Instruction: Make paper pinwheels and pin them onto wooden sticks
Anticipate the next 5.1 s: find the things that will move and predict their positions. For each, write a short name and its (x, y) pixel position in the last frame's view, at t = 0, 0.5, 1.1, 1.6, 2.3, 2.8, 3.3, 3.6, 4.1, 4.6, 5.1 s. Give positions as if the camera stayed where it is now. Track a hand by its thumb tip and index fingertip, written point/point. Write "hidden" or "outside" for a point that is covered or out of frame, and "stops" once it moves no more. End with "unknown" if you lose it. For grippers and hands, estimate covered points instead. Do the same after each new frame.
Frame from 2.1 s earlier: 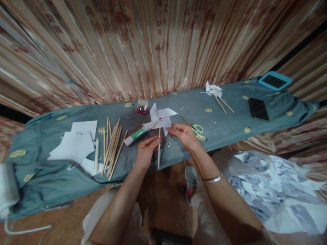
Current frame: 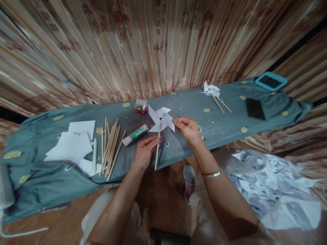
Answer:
right hand: (172, 120)/(173, 124) (168, 123)/(169, 126) (165, 127)/(167, 131) (162, 129)/(165, 133) (174, 119)/(174, 121) (170, 122)/(172, 126) (168, 125)/(170, 128) (166, 126)/(168, 129) (167, 126)/(170, 129) (167, 126)/(169, 130) (175, 120)/(176, 130)

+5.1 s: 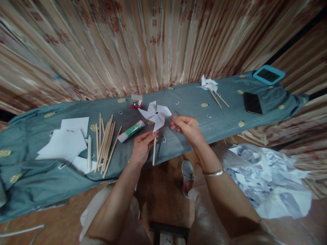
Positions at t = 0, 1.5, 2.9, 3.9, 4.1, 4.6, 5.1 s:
white paper pinwheel on a wooden stick: (156, 116) (165, 120) (161, 117) (155, 112) (154, 112) (162, 116) (162, 115)
left hand: (159, 133)/(157, 132) (163, 136)/(162, 136) (164, 137)/(160, 133) (161, 133)/(158, 130) (161, 133)/(159, 131) (166, 137)/(163, 135) (165, 137)/(163, 135)
right hand: (171, 115)/(172, 125) (170, 116)/(170, 117) (164, 121)/(168, 124) (157, 136)/(161, 141) (160, 132)/(164, 139) (177, 113)/(178, 116) (173, 115)/(174, 118)

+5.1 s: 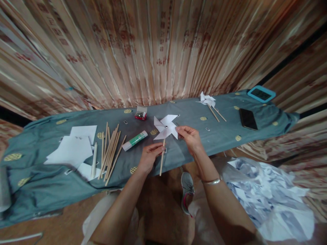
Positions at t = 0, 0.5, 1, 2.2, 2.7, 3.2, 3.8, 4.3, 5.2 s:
white paper pinwheel on a wooden stick: (166, 129) (163, 128) (162, 128) (198, 91) (204, 100) (202, 101) stops
right hand: (175, 128)/(176, 131) (170, 133)/(172, 135) (166, 136)/(168, 139) (202, 117)/(203, 118) (208, 114)/(211, 113) (205, 113)/(208, 112) (159, 146)/(158, 141) stops

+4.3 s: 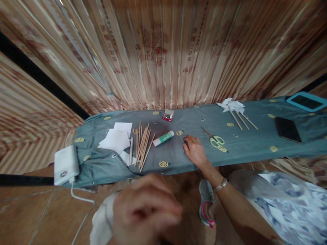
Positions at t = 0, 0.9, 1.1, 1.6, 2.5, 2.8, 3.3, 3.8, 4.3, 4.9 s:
white paper square: (119, 141) (118, 140) (117, 139) (119, 139) (190, 149) (189, 147) (187, 148) (187, 146) (184, 146) (184, 146)
right hand: (184, 144)/(183, 140) (185, 143)/(184, 140) (185, 143)/(184, 141) (186, 142)/(184, 137) (202, 157)/(198, 157) (195, 155)/(193, 153) (191, 147)/(189, 149) (189, 144)/(188, 146) stops

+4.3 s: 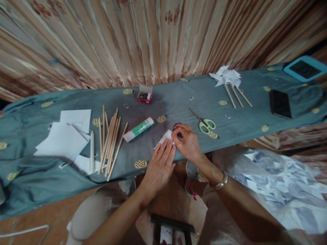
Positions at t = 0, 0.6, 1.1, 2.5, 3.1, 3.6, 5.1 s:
white paper square: (166, 138) (166, 138) (168, 138) (170, 141) (170, 144) (171, 142) (162, 148)
left hand: (172, 162)/(176, 146) (172, 161)/(175, 146) (172, 163)/(175, 147) (158, 166)/(159, 150) (167, 155)/(171, 138) (171, 153)/(174, 151) (154, 157)/(155, 147)
right hand: (174, 133)/(172, 136) (174, 132)/(173, 135) (171, 137)/(171, 130) (180, 142)/(179, 136) (174, 150)/(175, 152) (186, 153)/(175, 147) (170, 144)/(170, 147)

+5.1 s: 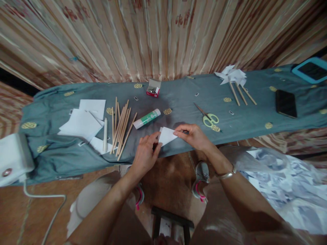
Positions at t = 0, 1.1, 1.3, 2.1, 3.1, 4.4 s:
white paper square: (167, 136) (167, 134) (167, 134) (167, 134) (166, 137) (177, 138)
left hand: (159, 143)/(161, 135) (168, 152)/(171, 137) (168, 152)/(171, 137) (166, 153)/(170, 139) (149, 162)/(155, 149) (176, 143)/(170, 150)
right hand: (174, 133)/(174, 136) (172, 132)/(171, 131) (172, 132)/(171, 131) (173, 137)/(171, 128) (184, 133)/(177, 131) (202, 130)/(197, 125)

